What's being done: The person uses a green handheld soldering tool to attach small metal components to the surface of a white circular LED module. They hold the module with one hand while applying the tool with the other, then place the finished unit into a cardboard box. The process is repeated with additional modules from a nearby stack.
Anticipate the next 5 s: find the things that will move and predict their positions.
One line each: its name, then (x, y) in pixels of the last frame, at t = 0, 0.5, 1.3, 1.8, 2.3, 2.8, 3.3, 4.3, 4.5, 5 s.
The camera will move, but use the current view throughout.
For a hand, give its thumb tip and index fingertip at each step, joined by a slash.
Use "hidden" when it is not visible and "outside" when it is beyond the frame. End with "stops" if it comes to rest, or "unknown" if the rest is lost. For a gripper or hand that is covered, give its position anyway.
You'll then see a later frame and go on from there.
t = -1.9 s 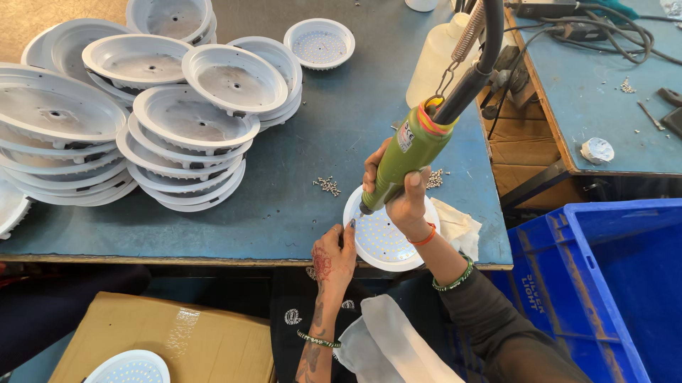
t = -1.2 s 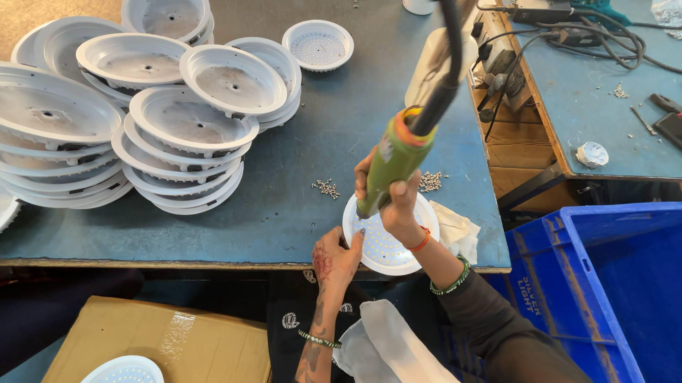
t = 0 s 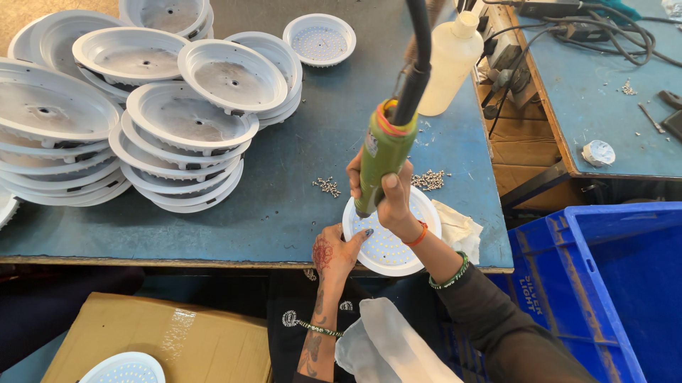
green electric screwdriver: (384, 157) (384, 159) (415, 174) (420, 176) (417, 168) (414, 170) (471, 120) (495, 167) (490, 164) (487, 160)
white circular LED module: (391, 230) (394, 237) (390, 237) (391, 238) (391, 240) (392, 239) (382, 222) (379, 210) stops
left hand: (369, 232)/(359, 233) (370, 234)/(358, 236) (367, 232)/(358, 234) (367, 233)/(360, 234) (368, 234)/(360, 238) (369, 234)/(362, 236) (362, 206)/(358, 209) (364, 222)/(332, 217) (311, 195)/(306, 192) (306, 182)/(303, 179)
right hand: (393, 179)/(357, 166) (398, 182)/(359, 171) (430, 201)/(385, 174) (440, 204)/(397, 171) (422, 189)/(393, 167) (424, 191)/(392, 169) (492, 146)/(434, 128) (508, 197)/(451, 173) (508, 191)/(450, 168) (504, 183)/(445, 164)

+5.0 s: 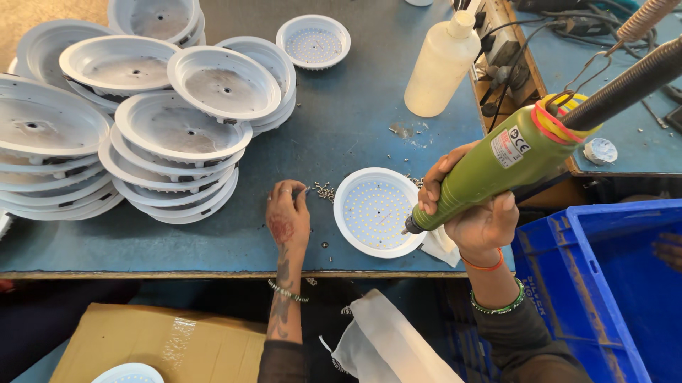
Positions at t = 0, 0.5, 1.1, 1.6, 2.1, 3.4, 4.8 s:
green electric screwdriver: (492, 168) (492, 171) (484, 174) (450, 187) (439, 197) (485, 156) (464, 160)
small metal screw: (308, 188) (379, 247) (375, 249) (380, 246) hidden hidden hidden
left hand: (305, 189)/(301, 185) (373, 248)/(364, 236) (378, 251)/(364, 227) (356, 227)/(339, 247) (349, 224)/(351, 247) (344, 213)/(335, 226) (341, 218)/(334, 234)
right hand: (511, 194)/(448, 172) (526, 200)/(442, 178) (514, 206)/(431, 184) (468, 214)/(418, 184) (455, 225)/(408, 195) (499, 187)/(459, 145) (480, 181)/(440, 156)

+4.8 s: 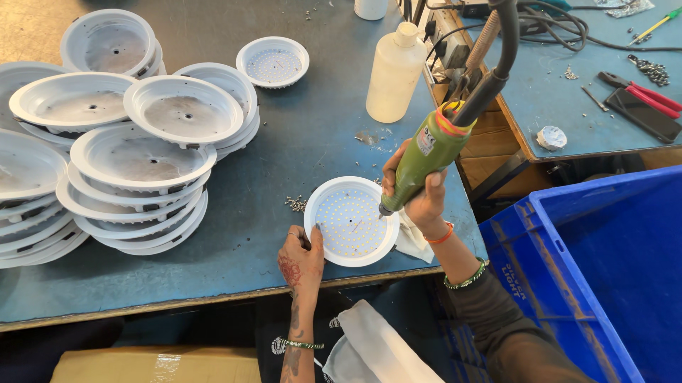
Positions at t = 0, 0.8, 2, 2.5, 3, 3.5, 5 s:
green electric screwdriver: (421, 160) (420, 162) (386, 146) (380, 138) (372, 130) (371, 137) (343, 156)
left hand: (317, 227)/(313, 243) (318, 230)/(313, 246) (312, 221)/(301, 218) (313, 228)/(304, 213) stops
right hand: (437, 179)/(400, 158) (436, 182)/(397, 164) (408, 164)/(370, 148) (400, 159)/(363, 146) (384, 153)/(354, 125) (383, 154)/(353, 135) (360, 172)/(325, 151)

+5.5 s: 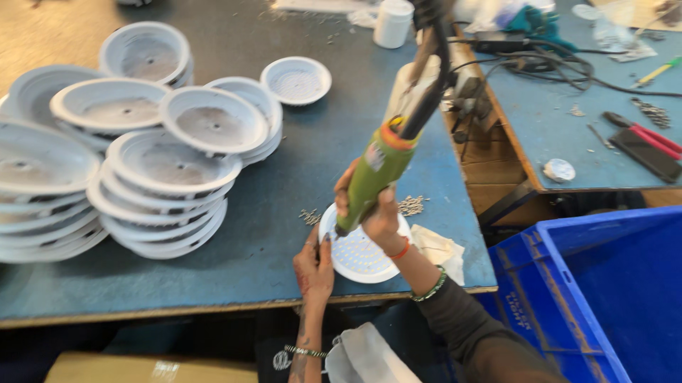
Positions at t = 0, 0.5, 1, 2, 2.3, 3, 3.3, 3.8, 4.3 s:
green electric screwdriver: (373, 177) (369, 178) (380, 177) (374, 182) (376, 189) (366, 190) (386, 184) (409, 174) (425, 172)
left hand: (326, 237)/(319, 220) (328, 237)/(321, 222) (327, 239)/(322, 223) (327, 239)/(323, 222) (327, 240)/(323, 223) (328, 241)/(322, 225) (325, 240)/(320, 228) (349, 252)/(341, 238) (335, 246)/(334, 238)
right hand: (392, 194)/(353, 173) (386, 195)/(349, 178) (396, 197)/(360, 171) (391, 205)/(353, 181) (395, 212)/(355, 188) (388, 207)/(347, 188) (408, 205)/(364, 180) (435, 200)/(380, 172) (462, 191)/(395, 170)

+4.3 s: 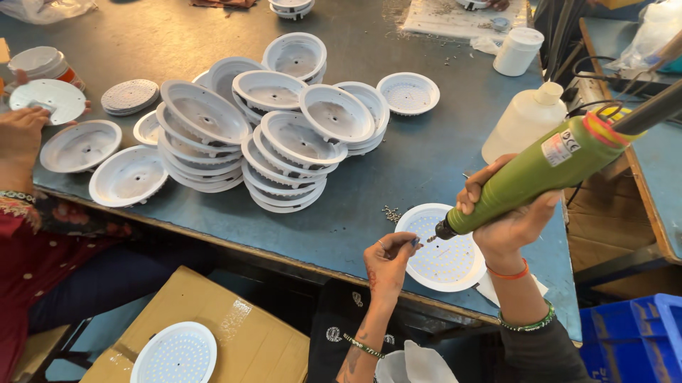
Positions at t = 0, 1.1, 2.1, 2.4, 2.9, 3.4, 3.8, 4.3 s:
green electric screwdriver: (527, 179) (549, 176) (521, 181) (517, 174) (508, 182) (513, 176) (507, 178) (476, 185)
left hand: (414, 241)/(414, 234) (378, 234)/(379, 224) (383, 238)/(384, 229) (410, 254)/(407, 250) (415, 254)/(415, 249) (419, 252)/(413, 236) (394, 228)/(385, 231) (406, 233)/(396, 248)
right hand: (567, 200)/(494, 174) (593, 203)/(509, 173) (566, 204)/(492, 183) (561, 197)/(485, 178) (553, 204)/(478, 185) (554, 204)/(479, 181) (537, 202)/(476, 175) (493, 203)/(453, 180)

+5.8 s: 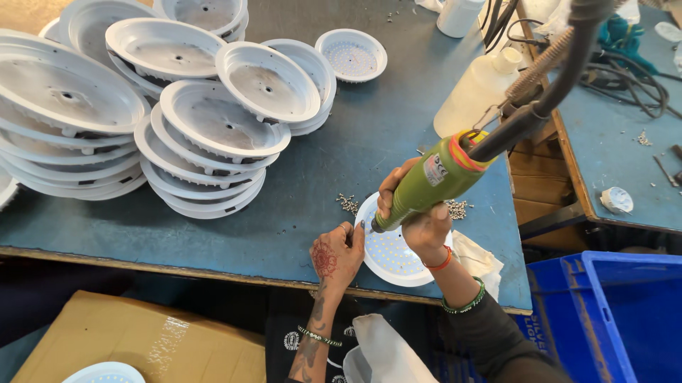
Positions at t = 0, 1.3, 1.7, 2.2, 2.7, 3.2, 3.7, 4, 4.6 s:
green electric screwdriver: (428, 181) (462, 186) (457, 200) (525, 191) (528, 179) (528, 172) (529, 174) (516, 167) (496, 192)
small metal screw: hidden hidden hidden hidden hidden hidden (327, 192) (329, 207) (372, 268)
left hand: (363, 225)/(353, 243) (370, 226)/(364, 250) (372, 225)/(365, 249) (360, 232)/(356, 222) (351, 219)/(351, 216) (315, 199)/(316, 195) (324, 193)/(324, 191) (322, 209)/(320, 204) (360, 266)/(361, 260)
right hand: (444, 211)/(404, 178) (479, 215)/(427, 180) (473, 229)/(430, 178) (586, 228)/(494, 178) (560, 217)/(485, 168) (558, 210)/(484, 166) (559, 206)/(483, 172) (545, 191)/(468, 176) (531, 218)/(443, 199)

